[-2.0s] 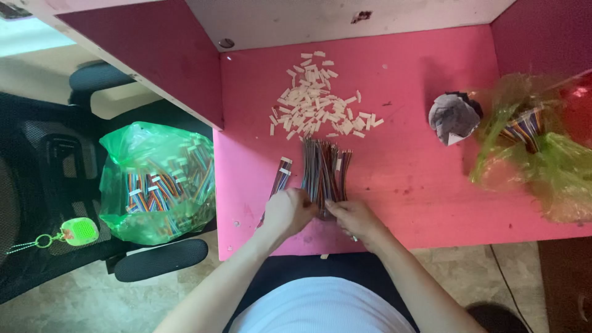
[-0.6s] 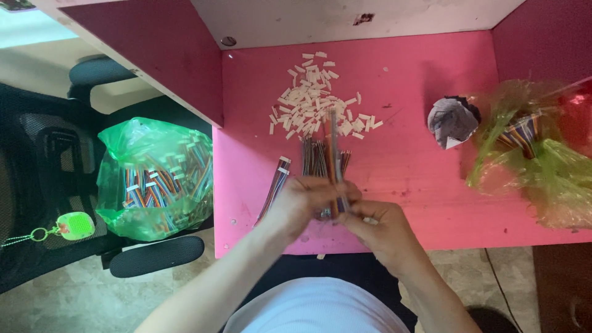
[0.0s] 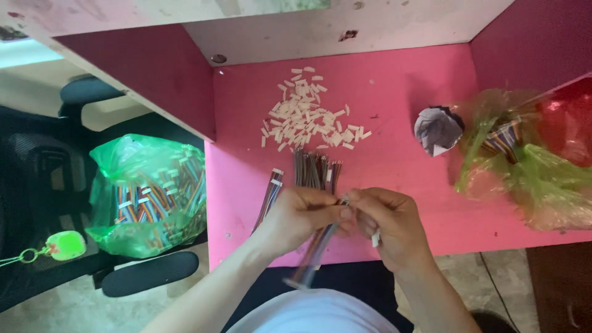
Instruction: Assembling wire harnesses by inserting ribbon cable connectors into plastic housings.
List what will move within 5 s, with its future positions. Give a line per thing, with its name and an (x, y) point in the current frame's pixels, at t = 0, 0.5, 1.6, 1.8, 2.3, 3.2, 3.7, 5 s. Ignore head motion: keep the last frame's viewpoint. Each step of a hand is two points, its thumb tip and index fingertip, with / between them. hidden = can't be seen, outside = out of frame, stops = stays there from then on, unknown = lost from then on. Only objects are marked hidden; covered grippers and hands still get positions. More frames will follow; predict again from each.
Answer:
rainbow ribbon cable: (319, 242) (312, 236) (300, 248) (299, 242) (286, 239) (279, 230) (281, 231) (304, 214)
handful of white plastic connector housings: (376, 239) (370, 244) (360, 242) (362, 244) (366, 246) (375, 238) (379, 240) (356, 237)
left hand: (344, 211)/(350, 216) (336, 208)/(343, 211) (330, 231)/(338, 234) (329, 224)/(336, 227) (328, 228)/(332, 229) (326, 224)/(324, 231) (329, 224)/(326, 230) (321, 216)/(318, 220)
right hand: (359, 194)/(352, 202) (353, 196)/(341, 200) (345, 219)/(338, 218) (344, 215)/(332, 215) (346, 234)/(336, 225) (353, 218)/(339, 215) (350, 217)/(340, 214) (335, 210)/(333, 209)

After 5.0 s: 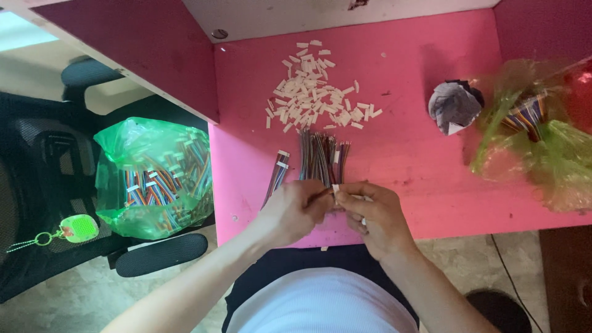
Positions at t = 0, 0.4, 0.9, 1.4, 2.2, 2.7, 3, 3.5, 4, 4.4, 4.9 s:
rainbow ribbon cable: (310, 199) (276, 194) (277, 180) stops
rainbow ribbon cable: hidden (344, 177) (372, 178) (407, 196) stops
rainbow ribbon cable: hidden hidden hidden hidden (351, 166) (345, 161) (333, 176) (329, 223) (324, 227) (316, 225) (304, 228)
handful of white plastic connector housings: (364, 221) hidden hidden hidden (383, 222) (380, 241) (378, 253) (400, 209) (390, 212) (384, 210) (375, 218)
left hand: (327, 200)/(325, 204) (277, 173)/(271, 160) (341, 205)/(344, 191) (331, 202)/(328, 188) (346, 184)/(349, 190) (351, 185)/(360, 186) (325, 138)/(338, 136) (354, 197)/(360, 200) (350, 199)/(355, 203) (346, 190)/(356, 195) (341, 193)/(348, 202)
right hand: (342, 194)/(340, 193) (345, 208)/(357, 196) (362, 194)/(364, 182) (344, 200)/(342, 192) (371, 195)/(376, 222) (351, 211)/(358, 225) (344, 231)/(335, 238) (388, 171)/(391, 203) (376, 169)/(375, 199) (369, 167)/(359, 190) (357, 176)/(340, 185)

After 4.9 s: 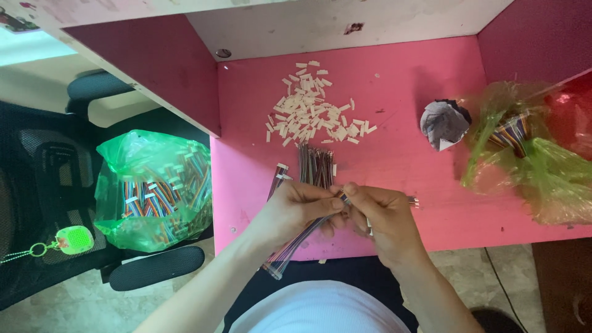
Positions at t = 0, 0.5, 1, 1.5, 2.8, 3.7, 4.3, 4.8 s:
rainbow ribbon cable: (302, 236) (305, 235) (306, 239) (301, 246) (286, 238) (283, 235) (279, 236) (304, 216)
handful of white plastic connector housings: (370, 227) (366, 225) (368, 230) (366, 217) (381, 236) (378, 217) (368, 218) (367, 214)
left hand: (337, 202)/(345, 211) (336, 202)/(344, 207) (336, 205)/(343, 210) (332, 219)/(339, 224) (330, 225)/(331, 233) (328, 222)/(328, 230) (331, 224)/(328, 229) (328, 216)/(322, 226)
right hand: (353, 186)/(336, 194) (350, 187)/(339, 193) (365, 187)/(358, 217) (367, 195)/(345, 190) (357, 217)/(343, 210) (350, 219)/(344, 213) (339, 221)/(336, 217) (341, 214)/(339, 210)

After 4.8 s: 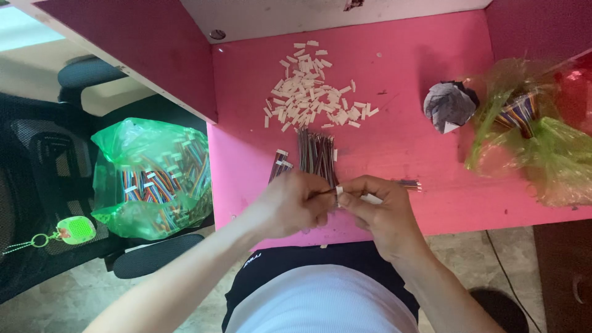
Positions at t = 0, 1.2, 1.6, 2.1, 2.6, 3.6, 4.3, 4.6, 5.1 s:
rainbow ribbon cable: (305, 202) (257, 203) stops
rainbow ribbon cable: hidden hidden (322, 166) (332, 158) (324, 162) (315, 224) (307, 224) (301, 222) (298, 225)
handful of white plastic connector housings: (370, 199) (347, 222) (366, 229) hidden hidden (376, 216) (366, 205) (362, 201) (363, 213)
left hand: (331, 202)/(324, 212) (331, 211)/(320, 203) (327, 193)/(343, 187) (339, 197)/(348, 197) (332, 180)/(341, 187) (346, 192)/(353, 197) (337, 192)/(346, 201) (328, 190)/(338, 200) (327, 201)/(337, 205)
right hand: (343, 200)/(342, 196) (328, 196)/(331, 212) (347, 204)/(341, 211) (344, 204)/(348, 221) (340, 212)/(334, 225) (359, 175)/(345, 181) (353, 181)/(341, 184) (365, 185)/(344, 177) (349, 187)/(338, 189)

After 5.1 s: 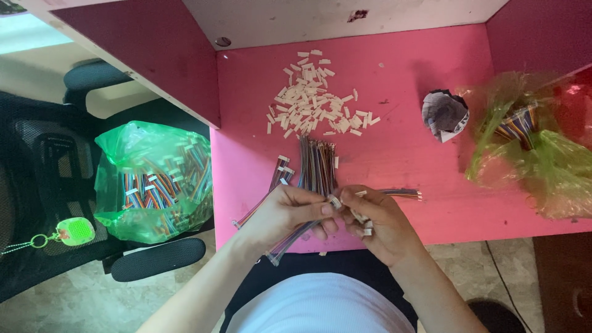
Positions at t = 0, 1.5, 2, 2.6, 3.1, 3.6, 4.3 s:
rainbow ribbon cable: (299, 231) (282, 234) (284, 227) (285, 221) (277, 224) (306, 210) (269, 207)
handful of white plastic connector housings: (364, 220) (370, 234) (373, 231) (374, 224) (365, 214) (363, 210) (377, 216)
left hand: (328, 208)/(337, 212) (324, 223)/(325, 232) (328, 219)/(328, 229) (331, 217)/(329, 225) (332, 214)/(327, 224) (328, 214)/(318, 226) (281, 191)/(276, 189)
right hand: (349, 194)/(339, 196) (348, 213)/(335, 215) (353, 214)/(341, 212) (348, 213)/(340, 207) (340, 212)/(337, 206) (335, 215)/(331, 208) (367, 187)/(359, 201)

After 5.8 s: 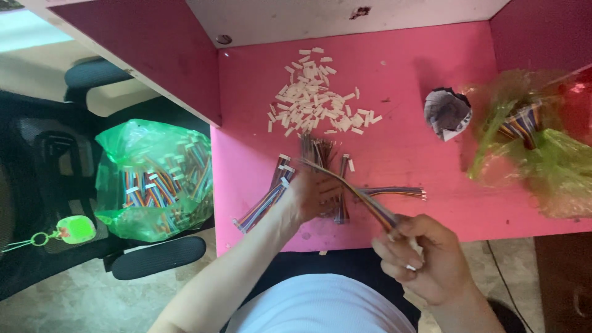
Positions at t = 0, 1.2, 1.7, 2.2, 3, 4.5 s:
rainbow ribbon cable: (356, 192) (332, 221) (325, 225) (316, 228) (311, 234) (298, 219)
handful of white plastic connector housings: (412, 254) (390, 222) (384, 228) (379, 231) (372, 213) (389, 229)
left hand: (315, 152)/(344, 172) (361, 197)/(365, 202) (355, 196)/(357, 204) (353, 202)/(355, 208) (344, 215)/(350, 223) (339, 213)/(336, 223)
right hand: (402, 221)/(408, 239) (379, 170)/(368, 186) (374, 174)/(373, 205) (368, 180)/(353, 197) (362, 188)/(352, 188) (365, 204)/(351, 196)

